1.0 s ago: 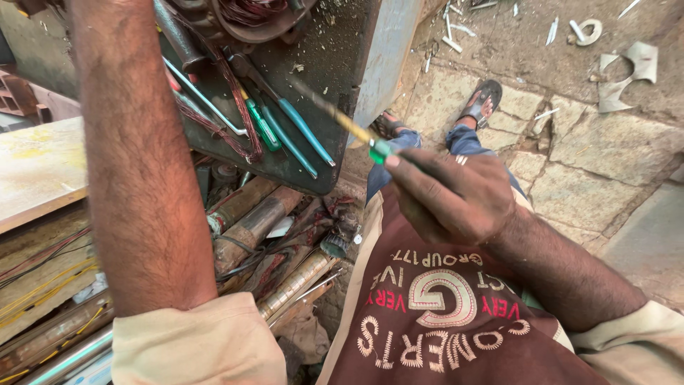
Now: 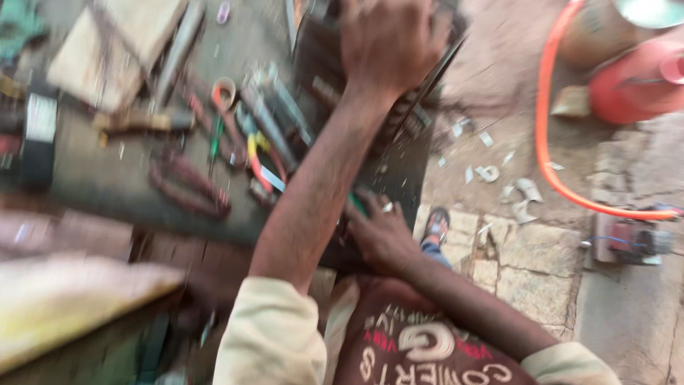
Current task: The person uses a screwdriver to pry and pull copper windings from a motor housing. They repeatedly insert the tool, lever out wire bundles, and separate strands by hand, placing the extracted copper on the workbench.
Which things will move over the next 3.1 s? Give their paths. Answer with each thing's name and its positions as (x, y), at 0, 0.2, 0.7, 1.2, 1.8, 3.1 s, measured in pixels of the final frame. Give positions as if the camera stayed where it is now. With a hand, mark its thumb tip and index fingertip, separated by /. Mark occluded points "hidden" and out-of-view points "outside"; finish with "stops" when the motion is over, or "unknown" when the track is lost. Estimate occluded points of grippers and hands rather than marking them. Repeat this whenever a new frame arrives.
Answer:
green-handled screwdriver: (356, 203) (346, 192) (358, 179) stops
left hand: (440, 8)/(422, 9) (426, 7)/outside outside outside (444, 5)/outside (461, 12)/outside
right hand: (352, 229)/(342, 193) (343, 231)/(338, 198) (362, 229)/(370, 201) (365, 232)/(370, 203) (367, 231)/(373, 203) (377, 229)/(385, 201)

